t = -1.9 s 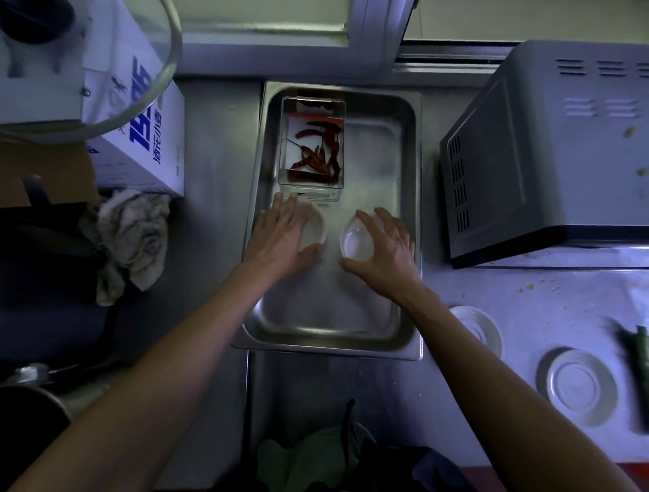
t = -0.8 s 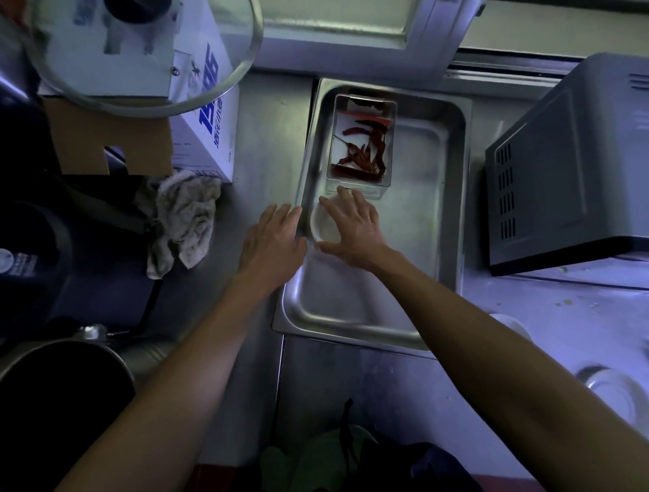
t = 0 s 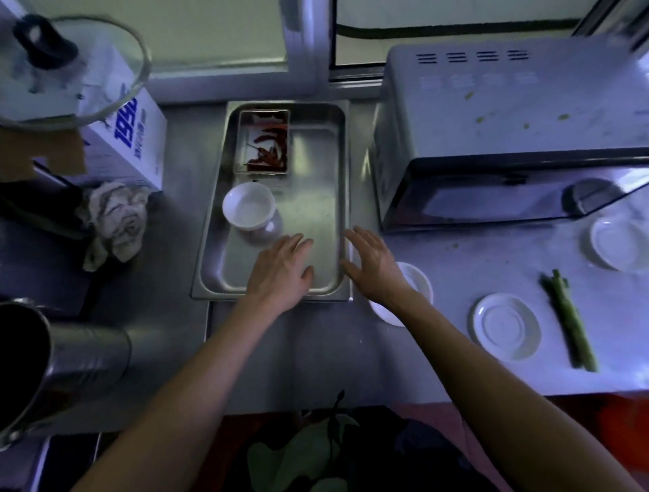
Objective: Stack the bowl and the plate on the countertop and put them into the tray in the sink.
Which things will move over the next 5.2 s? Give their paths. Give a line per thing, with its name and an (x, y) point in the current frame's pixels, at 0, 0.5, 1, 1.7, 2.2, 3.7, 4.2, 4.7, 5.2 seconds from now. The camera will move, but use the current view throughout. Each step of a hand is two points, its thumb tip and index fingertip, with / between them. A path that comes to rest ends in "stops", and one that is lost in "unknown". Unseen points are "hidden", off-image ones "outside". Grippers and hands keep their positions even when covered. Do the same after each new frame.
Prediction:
small white plate: (402, 293) (402, 293) (402, 293) (406, 293) (439, 299) (395, 265) (288, 258) (294, 255) (295, 253)
small white plate: (506, 327) (506, 327) (506, 327) (506, 327) (505, 327) (481, 285) (368, 259) (356, 247) (345, 238)
left hand: (308, 269)/(308, 240) (390, 300)/(397, 268) (416, 321)/(425, 279) (422, 332)/(431, 276) (455, 337)/(464, 284) (415, 304)/(422, 238) (312, 286)/(309, 230) (314, 281)/(314, 232) (306, 268)/(304, 238)
right hand: (345, 264)/(346, 233) (427, 317)/(435, 286) (447, 354)/(460, 324) (474, 339)/(479, 311) (482, 339)/(509, 298) (446, 309)/(480, 254) (338, 289)/(360, 232) (324, 272)/(352, 221) (314, 261)/(342, 211)

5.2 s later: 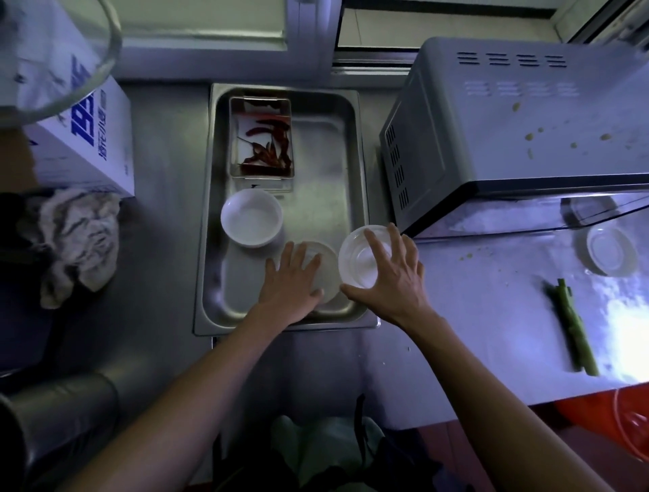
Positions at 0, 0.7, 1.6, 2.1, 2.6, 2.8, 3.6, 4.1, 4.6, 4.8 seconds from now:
small white plate: (372, 260) (307, 272) (307, 264) stops
left hand: (323, 288)/(317, 254) (247, 298)/(252, 281) (367, 286)/(369, 266) (574, 373)/(570, 346) outside outside outside outside outside outside
right hand: (342, 289)/(370, 230) (284, 305)/(297, 250) (410, 302)/(422, 264) (633, 418)/(648, 387) outside outside outside outside outside outside

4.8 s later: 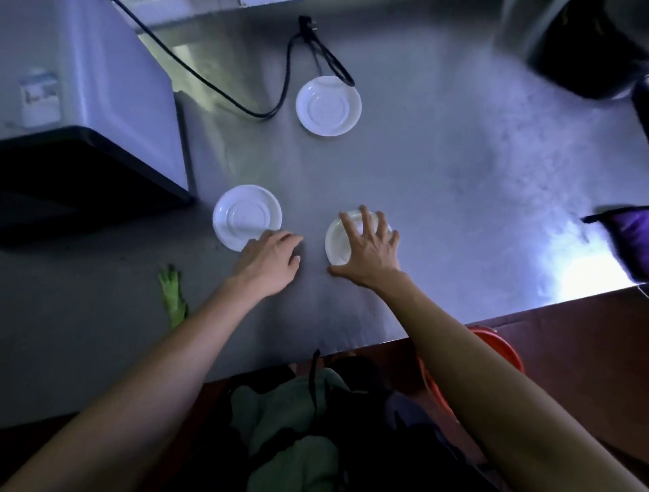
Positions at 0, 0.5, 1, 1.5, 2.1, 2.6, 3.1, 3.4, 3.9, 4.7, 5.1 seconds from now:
small white plate: (247, 217) (248, 216) (250, 217) (231, 269) (176, 379) (53, 472) outside outside outside outside outside
small white plate: (358, 242) (326, 218) (320, 217) (325, 247) (256, 312) (111, 392) (32, 433) outside outside outside outside
left hand: (296, 256)/(298, 239) (276, 242)/(262, 188) (271, 248)/(263, 188) (262, 296)/(241, 235) (216, 387)/(167, 343) (92, 469)/(28, 442) outside outside outside outside outside
right hand: (331, 271)/(344, 215) (295, 247)/(310, 189) (283, 244)/(306, 188) (298, 285)/(303, 221) (248, 362)/(224, 298) (117, 441)/(64, 392) (38, 481)/outside outside outside outside outside

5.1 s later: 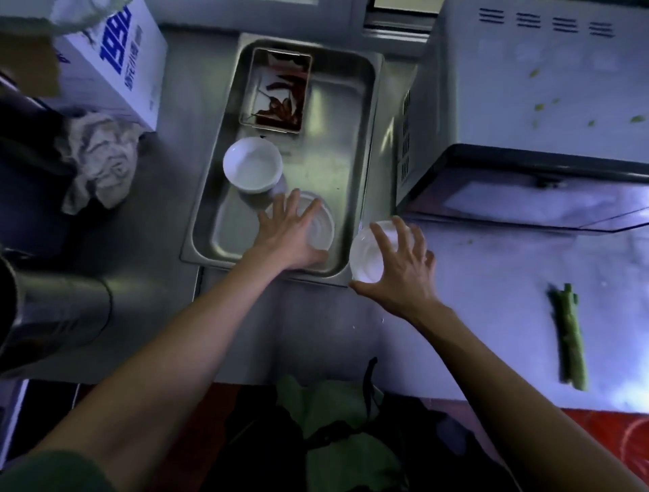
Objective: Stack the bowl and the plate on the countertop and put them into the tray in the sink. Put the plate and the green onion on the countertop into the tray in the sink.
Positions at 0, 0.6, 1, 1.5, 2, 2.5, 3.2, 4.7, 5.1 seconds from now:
small white plate: (303, 223) (305, 222) (307, 220) (316, 227) hidden hidden hidden hidden hidden
small white plate: (383, 255) (383, 254) (382, 257) (376, 241) (309, 216) (309, 223) (305, 226) hidden hidden
left hand: (327, 257)/(318, 199) (324, 248)/(323, 197) (330, 246)/(325, 196) (314, 237)/(308, 199) (256, 233)/(253, 204) (254, 228)/(254, 203) (275, 240)/(277, 216) (647, 451)/outside outside
right hand: (352, 289)/(375, 226) (347, 282)/(379, 226) (347, 286)/(379, 228) (339, 271)/(371, 210) (278, 238)/(298, 181) (281, 249)/(302, 195) (303, 243)/(314, 208) outside outside

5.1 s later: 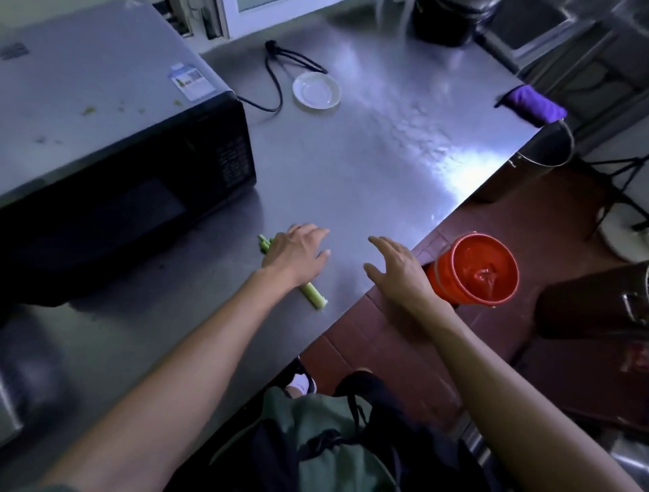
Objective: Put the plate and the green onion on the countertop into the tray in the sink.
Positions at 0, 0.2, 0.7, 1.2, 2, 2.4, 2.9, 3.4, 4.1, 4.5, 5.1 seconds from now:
small white plate: (316, 90) (316, 90) (316, 90) (316, 90) (318, 93) (333, 112) (337, 119) (344, 155) (335, 227) (329, 224) (323, 232)
green onion stalk: (298, 279) (298, 279) (298, 279) (298, 279) (298, 279) (298, 279) (298, 279) (298, 279) (298, 279) (291, 266) (293, 285)
left hand: (326, 249)/(324, 228) (308, 234)/(305, 215) (308, 191)/(301, 179) (322, 141)/(310, 136) (309, 119)/(299, 115) (311, 128)/(300, 123) (319, 143)/(306, 139) (323, 175)/(309, 170) (303, 273)/(302, 280) (304, 274)/(291, 269) (307, 295)/(282, 284)
right hand: (367, 265)/(373, 238) (353, 239)/(356, 213) (339, 191)/(334, 170) (341, 139)/(334, 118) (309, 116)/(302, 92) (324, 131)/(316, 111) (327, 137)/(321, 104) (341, 181)/(325, 142) (338, 258)/(311, 216) (340, 253)/(308, 215) (341, 261)/(302, 229)

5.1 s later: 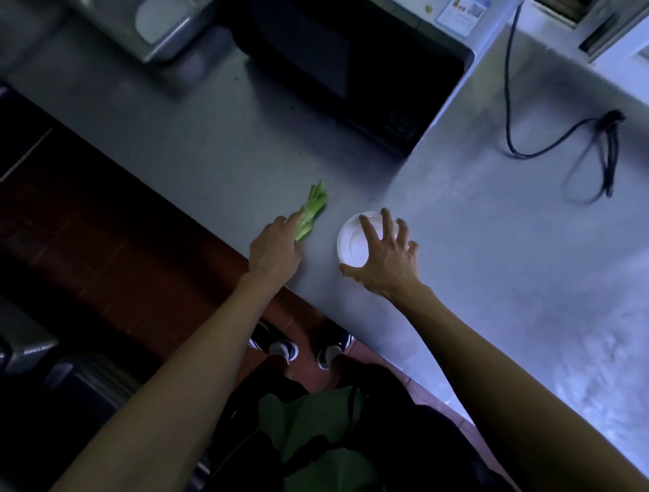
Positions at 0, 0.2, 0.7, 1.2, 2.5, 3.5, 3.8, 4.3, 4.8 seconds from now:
small white plate: (369, 242) (328, 229) (174, 197) (103, 154) outside (168, 20) stops
green onion stalk: (301, 226) (258, 220) (94, 210) (42, 184) outside outside outside (170, 7) outside
left hand: (294, 242)/(299, 215) (245, 240)/(253, 211) (87, 232)/(87, 192) (35, 203)/(33, 168) outside outside outside (148, 4)/outside outside
right hand: (340, 270)/(365, 218) (304, 260)/(323, 204) (158, 233)/(166, 171) (86, 191)/(97, 130) (116, 8)/outside outside (153, 2)/outside (162, 12)/outside (137, 8)/outside

